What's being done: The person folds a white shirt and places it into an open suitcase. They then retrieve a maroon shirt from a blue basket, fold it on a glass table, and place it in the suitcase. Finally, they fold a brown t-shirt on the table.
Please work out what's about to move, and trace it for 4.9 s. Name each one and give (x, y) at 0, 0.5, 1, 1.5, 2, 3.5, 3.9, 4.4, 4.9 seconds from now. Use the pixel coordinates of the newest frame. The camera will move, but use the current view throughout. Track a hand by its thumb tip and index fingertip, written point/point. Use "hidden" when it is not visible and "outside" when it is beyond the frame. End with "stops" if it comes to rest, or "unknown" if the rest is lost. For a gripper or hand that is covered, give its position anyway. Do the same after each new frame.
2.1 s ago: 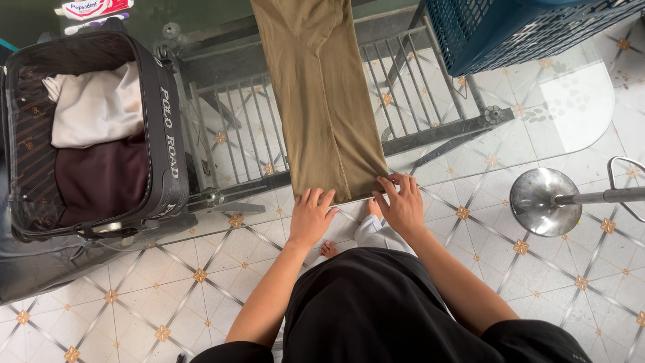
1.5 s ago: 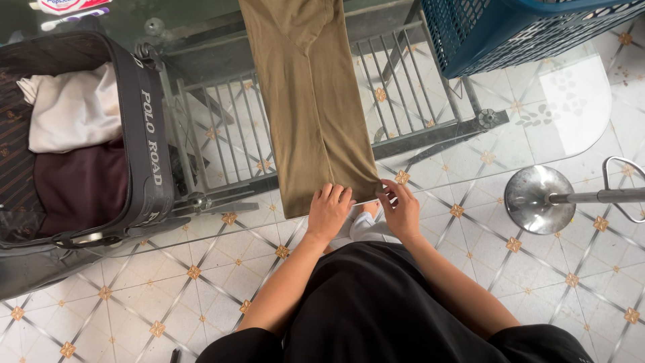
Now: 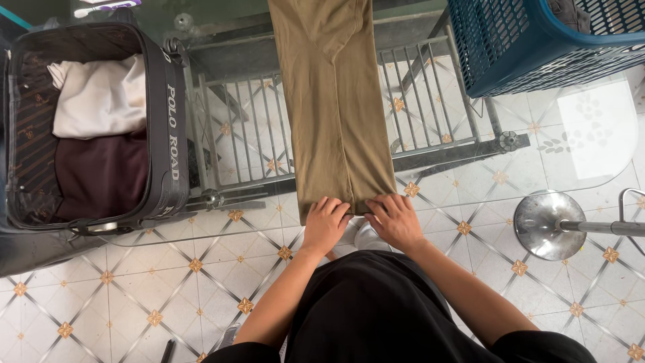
brown t-shirt: (335, 101) (340, 104) (342, 106) (341, 105) (340, 106) (341, 107) (338, 119) (334, 128) (328, 83)
left hand: (350, 216)/(349, 206) (350, 210)/(349, 206) (338, 201)/(335, 196) (358, 216)/(353, 208) (358, 215)/(359, 207) (311, 230)/(326, 211) (307, 248)/(327, 231) (311, 242)/(323, 237) (301, 132)/(318, 131)
right hand: (368, 216)/(368, 201) (358, 216)/(357, 197) (367, 198)/(365, 190) (380, 213)/(377, 199) (383, 217)/(384, 194) (400, 220)/(386, 203) (404, 233)/(390, 219) (405, 229)/(398, 221) (386, 123)/(374, 118)

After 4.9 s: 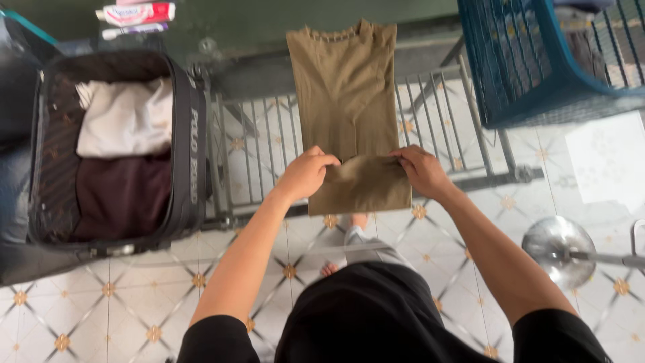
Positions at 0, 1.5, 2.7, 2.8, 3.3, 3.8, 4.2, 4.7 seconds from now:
brown t-shirt: (349, 119) (346, 118) (344, 120) (341, 113) (343, 131) (349, 128) (346, 147) (349, 143)
left hand: (320, 167)/(338, 165) (314, 199)/(307, 204) (313, 162)/(299, 143) (332, 171)/(323, 151) (331, 196)/(313, 169) (325, 205)/(310, 187) (310, 209)/(291, 194) (317, 170)/(313, 170)
right hand: (404, 160)/(392, 154) (395, 184)/(404, 175) (375, 164)/(388, 142) (359, 169)/(366, 146) (378, 183)/(387, 156) (401, 197)/(410, 192) (402, 204)/(410, 186) (390, 165)/(390, 160)

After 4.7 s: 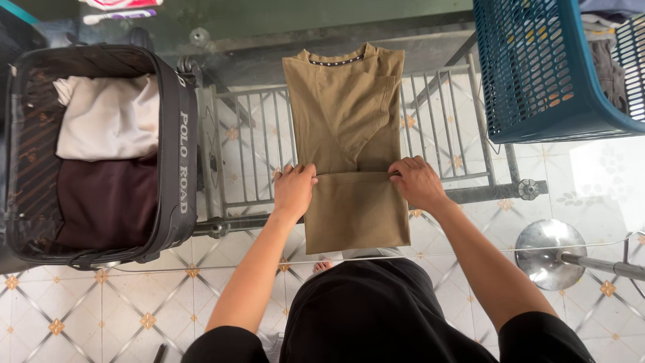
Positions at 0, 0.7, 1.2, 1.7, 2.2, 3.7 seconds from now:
left hand: (315, 181)/(311, 181) (341, 212)/(339, 192) (301, 219)/(282, 197) (290, 228)/(272, 206) (289, 228)/(271, 206) (315, 257)/(305, 248)
right hand: (393, 180)/(393, 174) (360, 209)/(359, 192) (404, 212)/(417, 191) (421, 226)/(433, 206) (422, 225)/(433, 204) (408, 248)/(419, 239)

